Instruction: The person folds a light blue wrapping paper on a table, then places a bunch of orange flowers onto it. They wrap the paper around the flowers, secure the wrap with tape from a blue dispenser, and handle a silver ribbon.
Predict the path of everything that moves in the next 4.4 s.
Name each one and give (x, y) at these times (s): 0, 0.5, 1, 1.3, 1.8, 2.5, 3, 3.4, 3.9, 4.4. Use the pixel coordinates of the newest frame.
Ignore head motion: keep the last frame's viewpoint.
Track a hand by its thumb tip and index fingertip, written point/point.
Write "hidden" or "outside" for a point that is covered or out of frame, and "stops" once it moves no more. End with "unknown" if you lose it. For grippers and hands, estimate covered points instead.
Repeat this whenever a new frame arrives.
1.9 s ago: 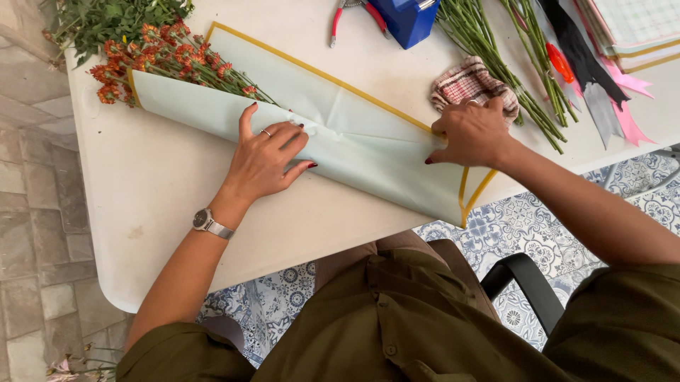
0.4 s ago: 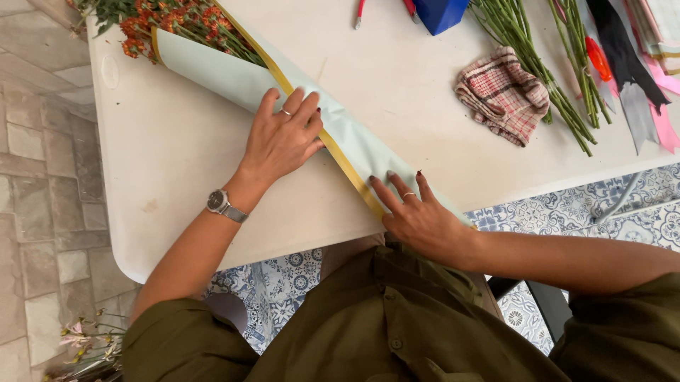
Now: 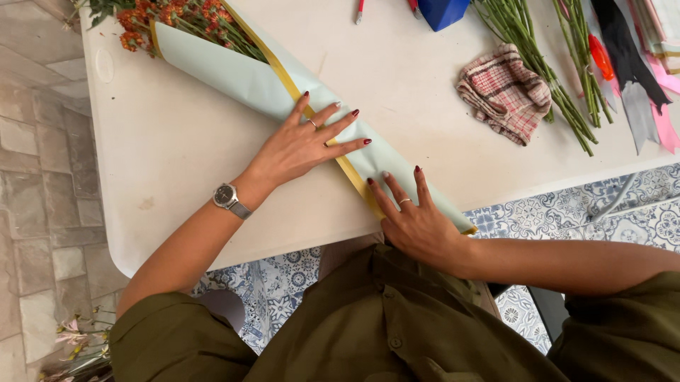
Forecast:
light blue wrapping paper with gold border: (303, 111) (298, 113) (304, 114) (305, 119) (307, 117) (319, 110) (320, 110) (316, 115) (314, 113) (314, 101)
bunch of orange flowers: (178, 21) (174, 23) (184, 29) (196, 38) (207, 41) (217, 43) (206, 36) (197, 36) (196, 36) (193, 27)
left hand: (330, 143)/(371, 139) (338, 145)/(367, 142) (364, 181)/(368, 144) (375, 181)/(369, 143) (376, 181)/(386, 146) (400, 153)/(421, 150) (414, 153)/(409, 158) (413, 157)/(411, 162) (413, 154)/(409, 161) (414, 144)/(417, 150)
right hand: (387, 216)/(397, 226) (375, 192)/(358, 155) (374, 186)/(367, 146) (394, 199)/(392, 151) (435, 209)/(429, 172) (444, 210)/(439, 181) (446, 209)/(445, 179) (447, 169)/(433, 161) (440, 180)/(442, 173) (441, 183)/(439, 173)

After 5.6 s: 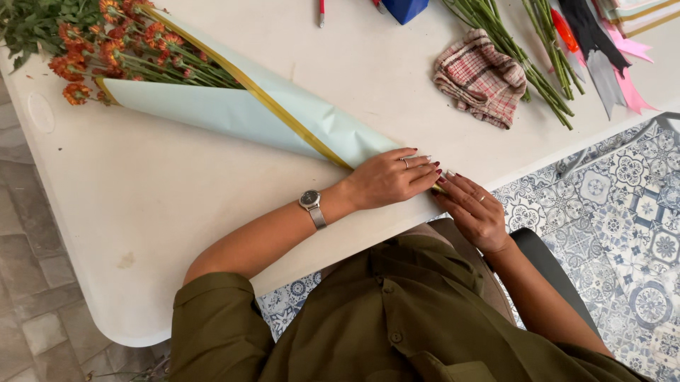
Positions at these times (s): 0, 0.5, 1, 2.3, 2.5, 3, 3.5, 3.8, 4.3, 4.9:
bunch of orange flowers: (127, 51) (132, 49) (130, 50) (108, 46) (109, 44) (113, 43) (110, 42) (107, 44) (110, 48) (132, 47)
piece of clear tape: hidden hidden hidden hidden hidden outside outside (417, 10) (430, 114) (440, 177)
left hand: (429, 176)/(436, 174) (430, 181)/(430, 182) (439, 180)/(440, 177) (427, 169)/(422, 180) (427, 168)/(424, 178) (431, 168)/(427, 176) (427, 171)/(428, 178) (425, 171)/(428, 178) (435, 187)/(430, 189) (431, 186)/(429, 191)
right hand: (443, 197)/(437, 199) (441, 187)/(445, 179) (441, 185)/(444, 183) outside outside outside outside/(427, 8) (420, 11)/(418, 14) (432, 103)/(428, 111) (449, 182)/(450, 186)

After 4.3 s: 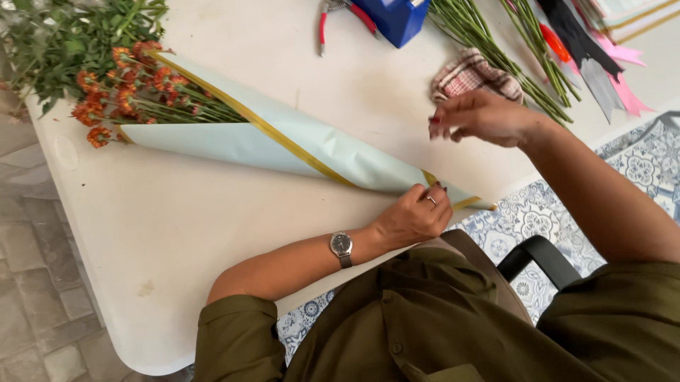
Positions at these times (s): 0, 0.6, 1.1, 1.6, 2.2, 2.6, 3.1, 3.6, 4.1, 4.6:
light blue wrapping paper with gold border: (292, 144) (303, 145) (306, 146) (300, 142) (300, 133) (300, 132) (301, 131) (303, 130) (301, 132) (296, 131)
bunch of orange flowers: (136, 93) (156, 92) (159, 91) (156, 90) (150, 84) (150, 83) (150, 83) (151, 81) (147, 82) (133, 82)
piece of clear tape: (435, 133) (448, 192) (449, 192) (449, 195) (450, 181) (447, 182) (447, 179) (449, 181) (456, 181) (447, 180)
left hand: (444, 202)/(440, 205) (441, 202)/(439, 206) (442, 191)/(442, 194) (442, 186)/(439, 187) (441, 172)/(441, 171) (440, 169)/(441, 170) (441, 167)/(441, 169) (442, 169)/(450, 167) (441, 168)/(442, 171) (436, 171)/(448, 170)
right hand: (435, 122)/(432, 130) (457, 197)/(459, 200) (459, 200)/(455, 204) (460, 200)/(458, 205) (456, 188)/(453, 188) (455, 193)/(452, 192) (449, 186)/(449, 189) (453, 189)/(454, 189) (459, 188)/(459, 187) (446, 186)/(444, 193)

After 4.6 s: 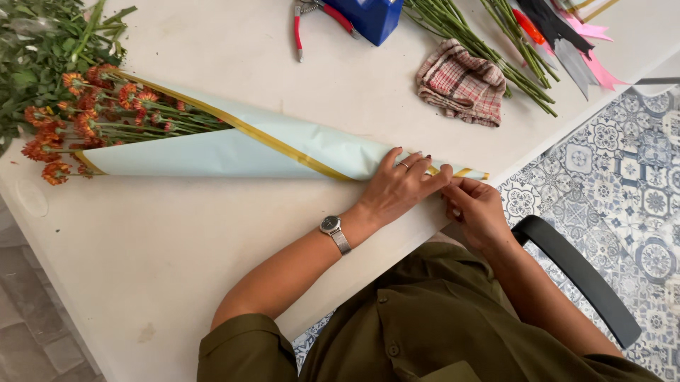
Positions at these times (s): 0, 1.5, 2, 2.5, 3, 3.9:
light blue wrapping paper with gold border: (282, 146) (284, 137) (293, 133) (292, 136) (283, 155) (275, 172)
bunch of orange flowers: (96, 117) (110, 101) (104, 98) (118, 99) (122, 126) (131, 153)
piece of clear tape: (443, 178) (453, 164) (465, 162) (461, 160) (440, 180) hidden
left hand: (432, 171)/(445, 170) (434, 153)/(455, 155) (457, 150)/(476, 155) (449, 160)/(455, 152) (408, 189)/(407, 163) (383, 204)/(352, 159)
right hand: (443, 184)/(442, 191) (455, 171)/(455, 173) (468, 159)/(472, 164) (487, 172)/(479, 159) (447, 191)/(443, 173) (431, 203)/(417, 177)

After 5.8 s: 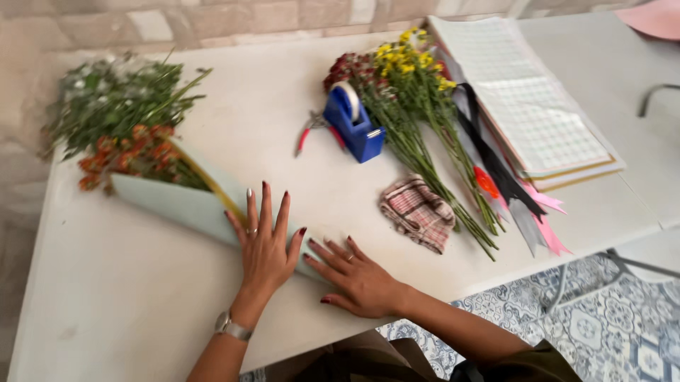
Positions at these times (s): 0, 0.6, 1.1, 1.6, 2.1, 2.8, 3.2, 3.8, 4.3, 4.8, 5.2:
light blue wrapping paper with gold border: (221, 212) (251, 211) (273, 216) (300, 221) (299, 224) (299, 223) (298, 221) (290, 221) (296, 225) stops
bunch of orange flowers: (136, 159) (150, 162) (162, 164) (188, 175) (188, 175) (186, 176) (183, 174) (172, 171) stops
silver ribbon: (515, 207) (515, 207) (515, 207) (515, 207) (457, 66) (460, 68) (473, 36) (513, 4) (532, 26) (491, 67) (408, 112)
black ribbon: (489, 157) (489, 157) (489, 157) (466, 90) (478, 157) stops
left hand: (303, 230)/(287, 193) (342, 248)/(335, 218) (374, 261)/(363, 217) (399, 266)/(399, 224) (397, 272)/(398, 227) (397, 272)/(399, 227) (396, 270)/(395, 229) (384, 269)/(384, 230) (400, 186)/(402, 152) (464, 66)/(470, 37) (320, 148)/(313, 145)
right hand: (324, 299)/(307, 260) (371, 280)/(356, 246) (448, 174)/(440, 160) (464, 87)/(460, 78) (451, 82)/(449, 71) (455, 74)/(452, 71) (474, 46)/(473, 35) (542, 1)/outside outside/(566, 11) unknown

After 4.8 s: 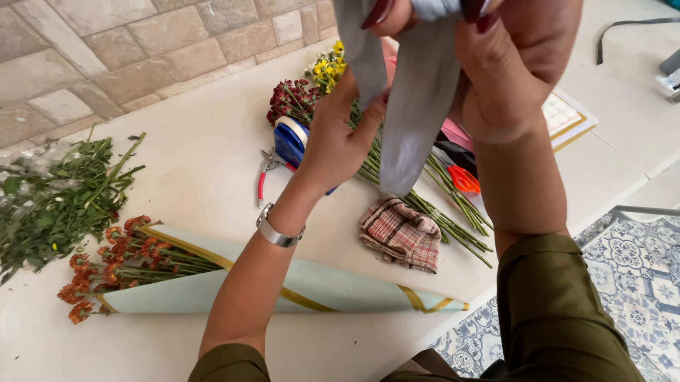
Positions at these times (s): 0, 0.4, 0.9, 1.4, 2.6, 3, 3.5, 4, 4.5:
silver ribbon: (420, 90) (319, 180) (226, 312) (252, 340) (324, 336) (321, 326) (330, 339) (332, 344) (347, 356)
left hand: (387, 101)/(384, 67) (254, 228)/(246, 224) (160, 320)/(161, 330) (161, 377)/(161, 376) (267, 346)/(278, 349) (272, 351)/(281, 350) (311, 376)/(311, 373) (319, 363)/(314, 362) (332, 349)/(332, 342)

